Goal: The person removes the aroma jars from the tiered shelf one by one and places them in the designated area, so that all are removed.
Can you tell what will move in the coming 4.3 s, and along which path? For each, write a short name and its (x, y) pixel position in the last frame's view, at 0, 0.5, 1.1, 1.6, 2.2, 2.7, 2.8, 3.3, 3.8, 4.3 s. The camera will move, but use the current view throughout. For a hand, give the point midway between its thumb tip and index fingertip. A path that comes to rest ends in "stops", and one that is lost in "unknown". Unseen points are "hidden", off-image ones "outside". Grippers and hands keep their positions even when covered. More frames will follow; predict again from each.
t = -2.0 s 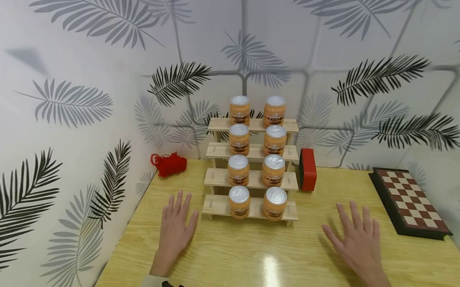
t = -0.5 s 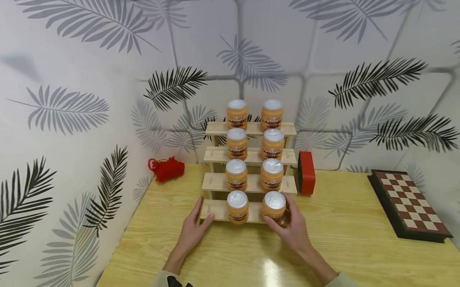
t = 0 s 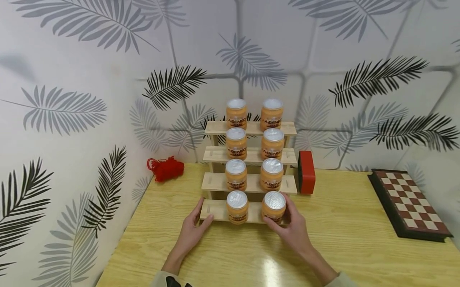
orange aroma jar with silver lid: (274, 206) (274, 207) (274, 206) (278, 204) (290, 198) (315, 189) (322, 187) (338, 183) (333, 182) (331, 177)
right hand: (269, 201) (268, 201) (269, 201) (271, 200) (285, 193) (307, 186) (313, 184) (328, 179) (324, 178) (322, 174)

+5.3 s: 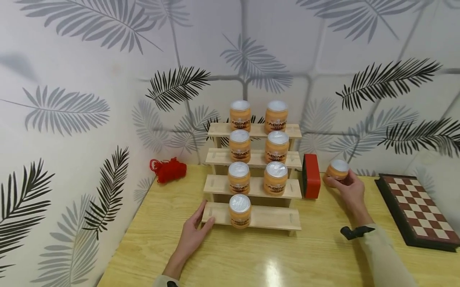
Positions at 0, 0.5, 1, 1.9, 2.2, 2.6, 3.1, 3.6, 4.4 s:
right hand: (325, 171) (325, 171) (331, 170) (343, 182) (341, 182) (329, 185) (305, 195) (267, 210) (244, 205)

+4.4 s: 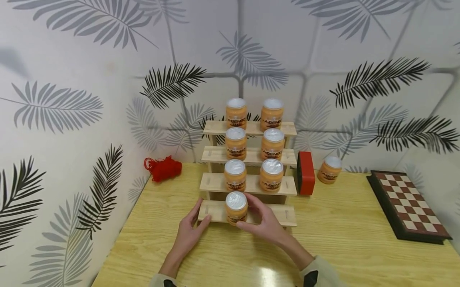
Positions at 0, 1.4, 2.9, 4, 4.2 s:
orange aroma jar with silver lid: (236, 208) (236, 208) (238, 209) (282, 193) (292, 190)
right hand: (240, 202) (236, 202) (238, 203) (279, 189) (288, 187)

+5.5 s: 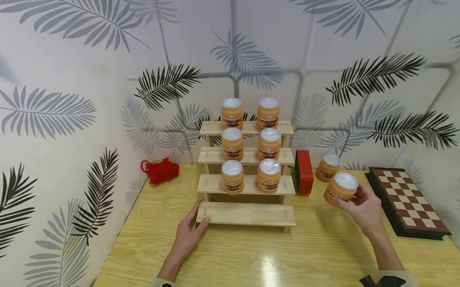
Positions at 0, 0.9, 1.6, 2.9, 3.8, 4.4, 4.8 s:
orange aroma jar with silver lid: (341, 189) (346, 195) (349, 181) (350, 172) stops
right hand: (332, 186) (338, 189) (344, 176) (347, 168) (347, 172) (339, 171) (320, 176)

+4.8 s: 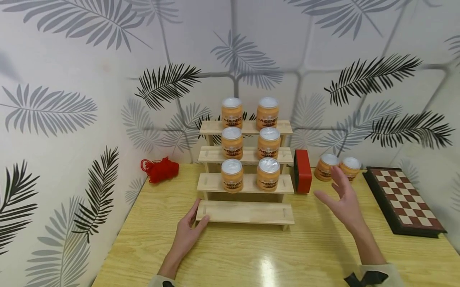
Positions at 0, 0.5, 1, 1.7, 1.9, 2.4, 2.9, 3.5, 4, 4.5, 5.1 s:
orange aroma jar with silver lid: (268, 174) (268, 174) (268, 174) (268, 174) (268, 174) (268, 174) (268, 173) (268, 174) (268, 174) (270, 173) (284, 176)
right hand: (319, 175) (291, 178) (270, 174) (265, 171) (264, 171) (265, 171) (264, 171) (264, 170) (265, 171) (267, 171) (281, 173)

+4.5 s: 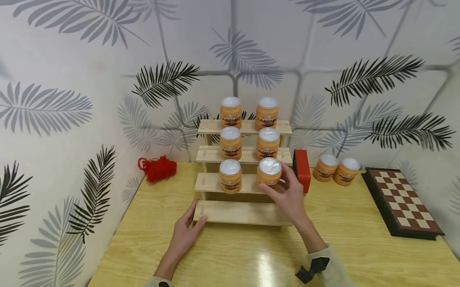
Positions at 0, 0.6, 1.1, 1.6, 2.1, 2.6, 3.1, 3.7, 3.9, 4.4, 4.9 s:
orange aroma jar with silver lid: (269, 173) (283, 177) (299, 177) (319, 175) (334, 174) (335, 179) (331, 185) stops
right hand: (266, 171) (280, 174) (295, 173) (312, 171) (326, 170) (327, 175) (325, 180) (325, 179) (325, 179) (324, 178) (328, 176)

